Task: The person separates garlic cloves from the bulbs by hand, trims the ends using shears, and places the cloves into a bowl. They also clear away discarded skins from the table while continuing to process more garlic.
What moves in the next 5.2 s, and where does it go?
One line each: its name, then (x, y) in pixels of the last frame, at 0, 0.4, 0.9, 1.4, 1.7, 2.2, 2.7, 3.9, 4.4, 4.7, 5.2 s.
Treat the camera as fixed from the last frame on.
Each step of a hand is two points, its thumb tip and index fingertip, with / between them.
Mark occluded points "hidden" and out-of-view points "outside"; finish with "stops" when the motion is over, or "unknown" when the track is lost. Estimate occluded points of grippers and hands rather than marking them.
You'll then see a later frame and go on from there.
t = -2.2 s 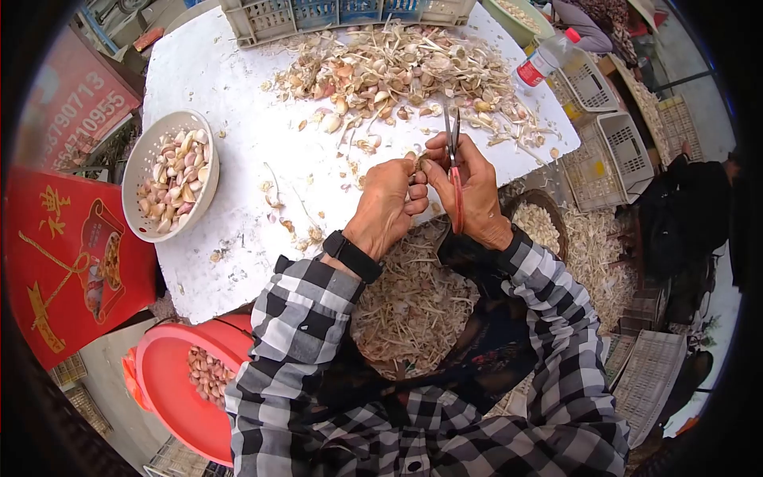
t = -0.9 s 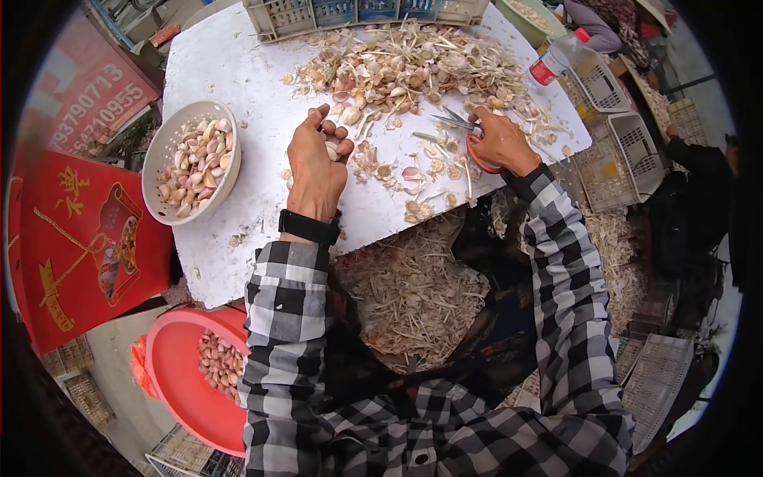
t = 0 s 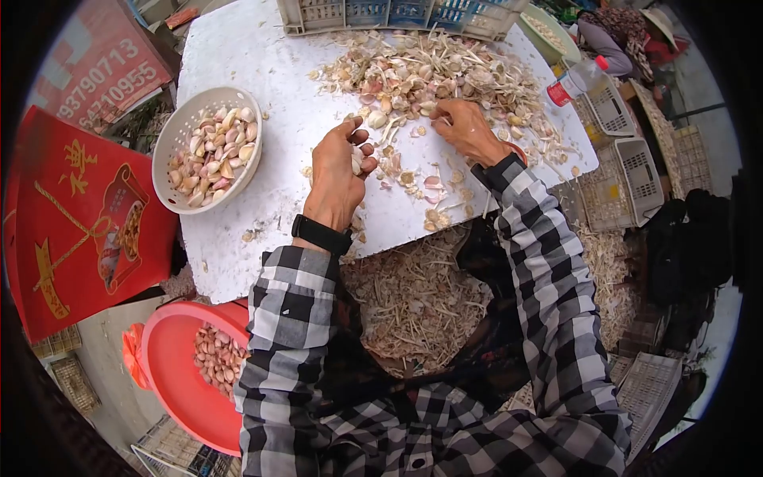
handful of garlic cloves: (356, 160) (372, 168) (373, 160) (376, 162) (379, 162) (384, 165) (404, 173) (386, 168) (390, 166) (413, 185) (437, 192)
small white garlic clove: hidden hidden hidden hidden hidden hidden hidden hidden (432, 276) (457, 256) (454, 172)
left hand: (351, 121)/(361, 122) (368, 129)/(381, 130) (374, 124)/(382, 125) (382, 127)/(387, 124) (383, 127)/(390, 124) (387, 129)/(395, 127) (428, 141)/(435, 141) (406, 131)/(406, 134) (408, 135)/(419, 133) (443, 153)/(446, 154) (452, 165)/(449, 177)
right hand: (438, 124)/(439, 115) (433, 124)/(433, 117) (439, 132)/(444, 124) (440, 120)/(444, 106) (430, 136)/(431, 131) (418, 117)/(415, 102) (519, 152)/(509, 147) (426, 280)/(427, 271) (434, 277)/(431, 272) (465, 256)/(459, 248) (464, 175)/(459, 173)

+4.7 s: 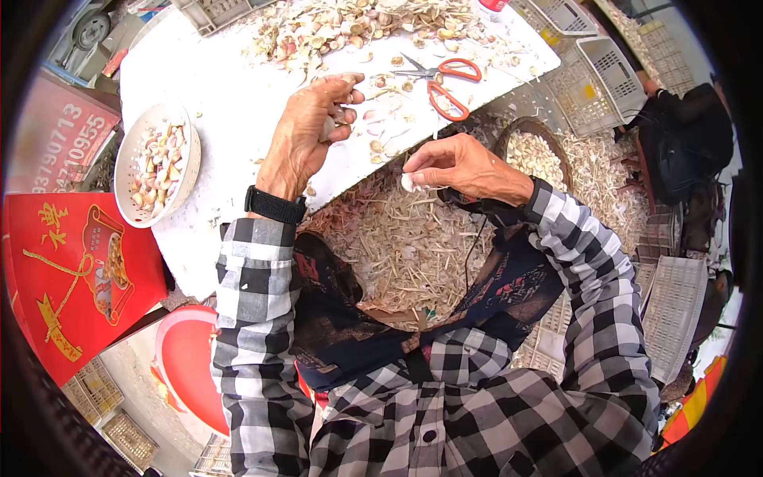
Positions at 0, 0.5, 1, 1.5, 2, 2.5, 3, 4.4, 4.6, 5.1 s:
handful of garlic cloves: (331, 122) (357, 120) (287, 103) (325, 112) (390, 104) (346, 108) (338, 109) (355, 84) (360, 86) (372, 86)
small white garlic clove: (409, 182) (371, 94) hidden hidden hidden hidden hidden hidden hidden hidden
pale yellow garlic clove: hidden (359, 44) (397, 45) (435, 49) (412, 89) hidden hidden hidden hidden hidden
small garlic bulb piece: hidden hidden hidden hidden hidden hidden (441, 24) (379, 68) (380, 73) (390, 58)
left hand: (348, 79)/(359, 80) (364, 87)/(367, 101) (282, 61)/(288, 68) (328, 64)/(337, 69) (409, 77)/(408, 87) (351, 61)/(362, 68) (342, 67)/(355, 70) (374, 67)/(380, 70) (383, 68)/(386, 70) (369, 64)/(379, 62)
right hand: (416, 179)/(411, 174) (380, 92)/(378, 94) (365, 53)/(370, 50) (448, 42)/(425, 42) (432, 96)/(419, 107) (516, 72)/(512, 72) (440, 30)/(438, 23) (391, 67)/(382, 65) (383, 77)/(385, 73) (406, 50)/(389, 53)

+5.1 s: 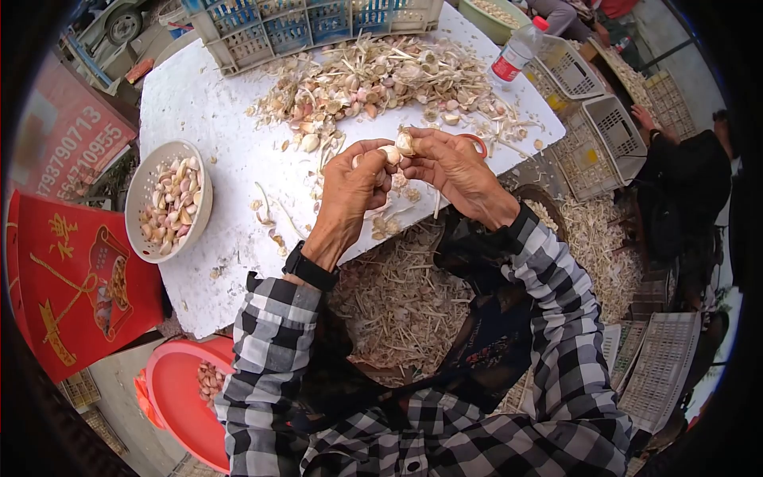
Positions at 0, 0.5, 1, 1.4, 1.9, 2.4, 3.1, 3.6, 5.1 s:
handful of garlic cloves: (384, 172) (363, 184) (314, 170) hidden hidden hidden hidden hidden hidden
cream garlic clove: hidden hidden (437, 109) (421, 135) (410, 138) (390, 152) hidden hidden hidden
left hand: (383, 151)/(392, 147) (364, 150)/(376, 156) (315, 132)/(321, 131) (136, 177)/(142, 174) (422, 134)/(418, 138) (385, 141)/(390, 163) (447, 347)/(444, 338) (412, 405)/(409, 389) (358, 152)/(363, 162)
right hand: (418, 140)/(402, 138) (433, 122)/(429, 115) (437, 118)/(436, 102) (421, 146)/(418, 125) (413, 156)/(412, 137) (407, 159)/(404, 161) (404, 141)/(401, 136) (405, 170)/(399, 164) (366, 163)/(358, 149)

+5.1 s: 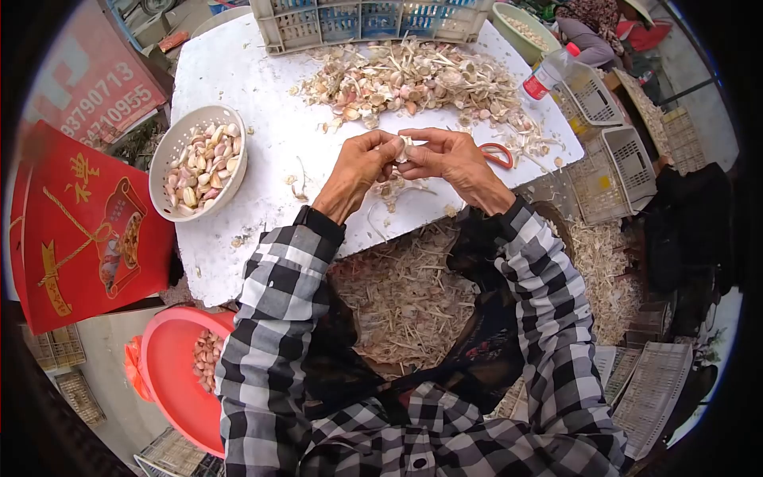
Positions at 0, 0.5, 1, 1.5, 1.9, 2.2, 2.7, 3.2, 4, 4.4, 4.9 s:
handful of garlic cloves: hidden (399, 142) (392, 150) (352, 148) (355, 146) (369, 149) (356, 147) (351, 148) (361, 153) (353, 149) (345, 150)
left hand: (403, 140)/(404, 151) (399, 131)/(400, 138) (392, 136)/(391, 145) (343, 128)/(352, 132) (350, 125)/(360, 126) (362, 124)/(373, 125) (356, 124)/(363, 123) (348, 124)/(357, 119) (360, 128)/(368, 127) (346, 127)/(359, 126) (339, 122)/(346, 125)
right hand: (411, 150)/(402, 138) (434, 124)/(423, 127) (401, 149)/(408, 156) (414, 130)/(416, 145) (409, 107)/(411, 104) (414, 119)/(413, 113) (406, 120)/(398, 107) (404, 140)/(404, 133) (387, 120)/(388, 114) (365, 106)/(362, 103) (385, 126)/(384, 110)

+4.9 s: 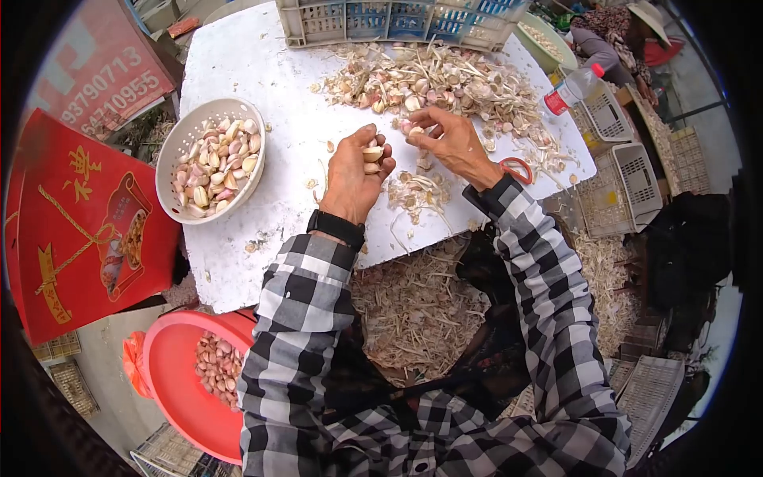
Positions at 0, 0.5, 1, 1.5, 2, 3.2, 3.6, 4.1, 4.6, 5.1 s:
handful of garlic cloves: (372, 157) (380, 149) (373, 147) (376, 145) (377, 146) (359, 141) (365, 142) (354, 141) (345, 142) (247, 122)
yellowish garlic clove: hidden hidden (464, 132) (505, 188) (620, 153) hidden hidden hidden hidden hidden
left hand: (368, 128)/(375, 132) (379, 127)/(388, 128) (374, 124)/(377, 121) (382, 120)/(385, 121) (376, 121)/(382, 118) (357, 115)/(360, 110) (365, 117)/(366, 110) (351, 116)/(353, 113) (341, 118)/(341, 115) (243, 104)/(237, 100)
right hand: (415, 136)/(413, 119) (412, 131)/(417, 120) (476, 136)/(460, 136) (515, 195)/(502, 189) (631, 156)/(617, 156) (451, 152)/(450, 142) (454, 123)/(448, 124) (423, 133)/(420, 123) (383, 124)/(379, 112) (474, 156)/(460, 154)

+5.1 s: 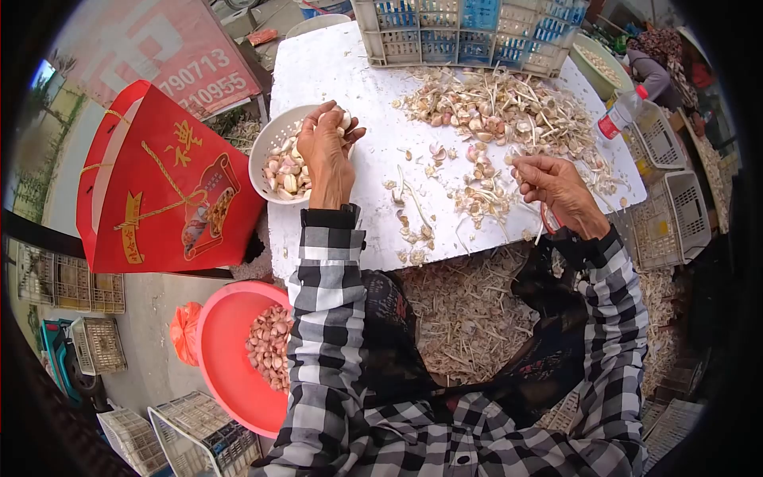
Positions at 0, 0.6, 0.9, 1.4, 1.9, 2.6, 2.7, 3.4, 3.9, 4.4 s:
pinkish garlic clove: (513, 160) (513, 221) (526, 241) hidden hidden hidden hidden (518, 294) hidden hidden
left hand: (340, 109)/(333, 106) (519, 215)/(524, 210) (527, 247)/(536, 232) (515, 273)/(523, 266) (525, 301)/(516, 289) (519, 291)/(515, 287) (523, 297)/(518, 294) (517, 290)/(521, 296) (498, 279)/(500, 265) (462, 224)/(470, 204)
right hand: (525, 167)/(515, 165) (515, 218)/(506, 210) (540, 231)/(534, 208) (527, 276)/(518, 270) (533, 284)/(523, 272) (528, 300)/(517, 294) (528, 301)/(519, 297) (527, 299)/(521, 302) (659, 268)/(654, 252) (699, 346)/(701, 298)

